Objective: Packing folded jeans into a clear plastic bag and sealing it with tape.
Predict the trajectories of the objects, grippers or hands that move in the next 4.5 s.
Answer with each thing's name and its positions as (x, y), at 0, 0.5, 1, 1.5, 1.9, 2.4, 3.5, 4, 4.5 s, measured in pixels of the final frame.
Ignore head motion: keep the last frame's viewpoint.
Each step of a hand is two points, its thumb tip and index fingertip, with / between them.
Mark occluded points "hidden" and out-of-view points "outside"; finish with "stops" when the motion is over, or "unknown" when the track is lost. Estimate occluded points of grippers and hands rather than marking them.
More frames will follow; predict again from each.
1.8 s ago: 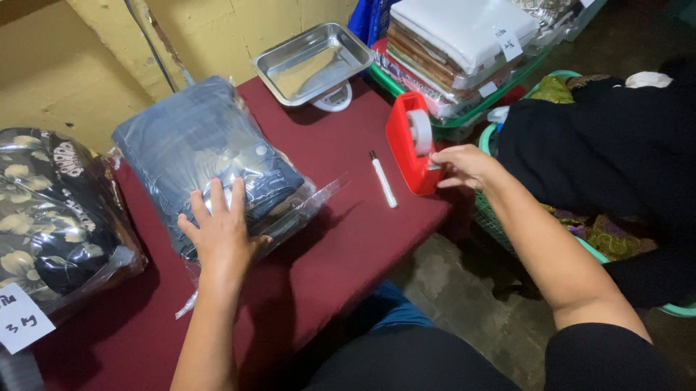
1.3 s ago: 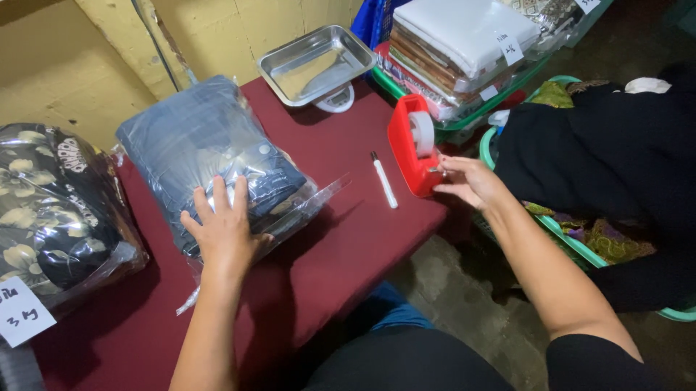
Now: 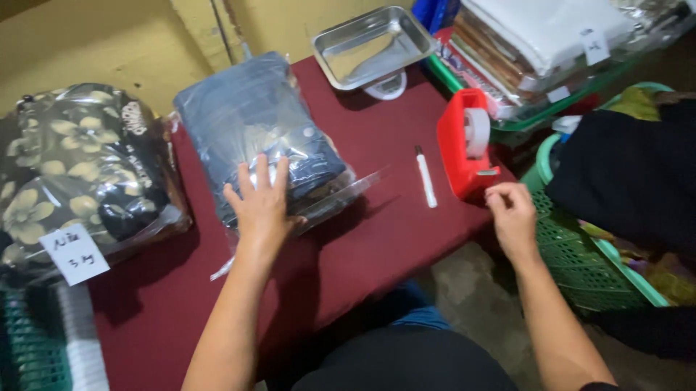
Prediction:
right hand: (490, 194)/(488, 193) (352, 208)/(355, 194) (336, 193)/(346, 185) (334, 189)/(343, 179) (335, 188)/(345, 180) (336, 193)/(356, 182) (328, 199)/(335, 142) (325, 197)/(335, 139) (329, 194)/(339, 138)

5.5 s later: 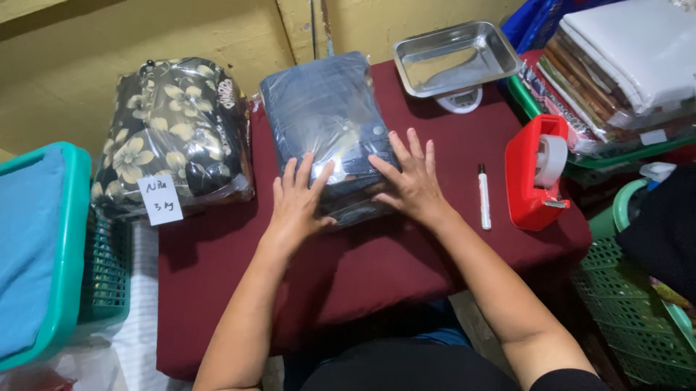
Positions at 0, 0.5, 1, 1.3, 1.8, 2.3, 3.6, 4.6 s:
right hand: (378, 199)/(372, 158) (407, 191)/(412, 155) (579, 213)/(578, 206) (568, 184)/(555, 194) (563, 190)/(549, 187) (553, 208)/(551, 197) (397, 223)/(394, 209) (356, 201)/(370, 196)

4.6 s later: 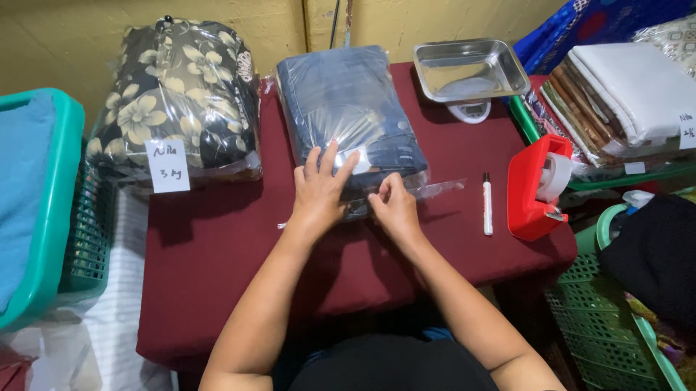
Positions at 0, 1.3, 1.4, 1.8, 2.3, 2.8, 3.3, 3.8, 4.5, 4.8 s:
left hand: (348, 205)/(357, 154) (343, 200)/(357, 153) (344, 202)/(357, 152) (347, 203)/(359, 153) (346, 209)/(356, 153) (334, 211)/(350, 160) (343, 207)/(356, 154) (346, 209)/(358, 155) (344, 208)/(356, 155) (336, 209)/(346, 157)
right hand: (371, 194)/(386, 191) (364, 193)/(382, 151) (366, 195)/(384, 152) (368, 193)/(389, 148) (397, 197)/(408, 158) (402, 192)/(409, 150) (574, 208)/(580, 205) (557, 201)/(548, 201) (549, 223)/(544, 225) (544, 231)/(543, 234)

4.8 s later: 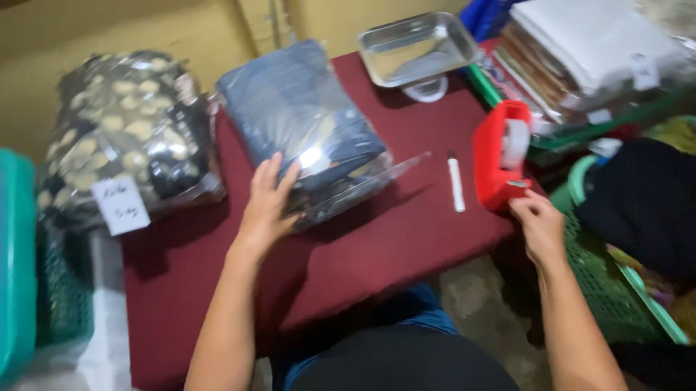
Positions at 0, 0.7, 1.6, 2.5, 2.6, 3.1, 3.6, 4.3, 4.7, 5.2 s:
left hand: (299, 218)/(296, 165) (302, 222)/(295, 169) (302, 210)/(291, 171) (301, 211)/(294, 172) (301, 211)/(293, 172) (298, 211)/(293, 170) (297, 211)/(292, 169) (296, 212)/(294, 171) (297, 209)/(293, 170) (297, 219)/(263, 163)
right hand: (513, 206)/(512, 209) (324, 212)/(333, 202) (312, 204)/(326, 199) (314, 205)/(327, 197) (314, 205)/(326, 196) (314, 212)/(335, 200) (305, 205)/(307, 172) (312, 206)/(306, 167) (307, 203)/(304, 163) (378, 136)/(374, 120)

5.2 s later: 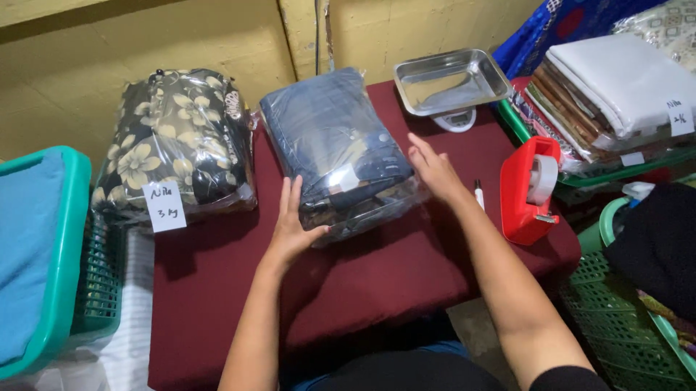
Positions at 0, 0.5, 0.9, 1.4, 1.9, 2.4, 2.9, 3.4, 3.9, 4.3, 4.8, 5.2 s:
folded jeans in clear plastic bag: (339, 152) (329, 162) (330, 162) (330, 162) (330, 162) (330, 162) (334, 162) (328, 166) (331, 189) (329, 222) (330, 227) (327, 221)
long clear plastic strip: (381, 215) (381, 215) (344, 243) (354, 232) (431, 238) (577, 289) (459, 210) (467, 216) stops
left hand: (327, 231)/(300, 175) (286, 237)/(269, 184) (263, 248)/(261, 230) (263, 241)/(265, 240) (261, 241)/(262, 240) (280, 238)/(273, 208) (305, 236)/(292, 181) (316, 172)/(295, 147) (314, 206)/(298, 177) (344, 245)/(332, 211) (385, 259)/(376, 221) (389, 266)/(390, 234)
right hand: (410, 155)/(406, 140) (399, 205)/(394, 199) (422, 238)/(421, 232) (427, 240)/(425, 235) (525, 249)/(523, 238) (597, 312)/(593, 305) (491, 262)/(499, 247) (391, 248)/(388, 203) (391, 291)/(390, 237) (415, 332)/(403, 286) (400, 183)/(401, 167) (413, 199)/(417, 184)

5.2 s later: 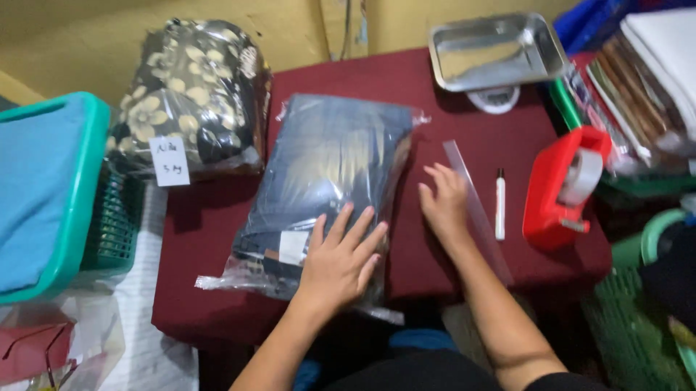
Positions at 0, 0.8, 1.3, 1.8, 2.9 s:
long clear plastic strip: (477, 212) (415, 241) (373, 260) (419, 251) (461, 239)
left hand: (376, 256)/(382, 224) (400, 320)/(394, 314) (399, 325)/(400, 319) (398, 324)/(400, 311) (394, 314)/(395, 300)
right hand: (425, 186)/(431, 170) (456, 299)/(447, 286) (404, 310)/(404, 303) (429, 284)/(429, 277) (405, 312)/(409, 306)

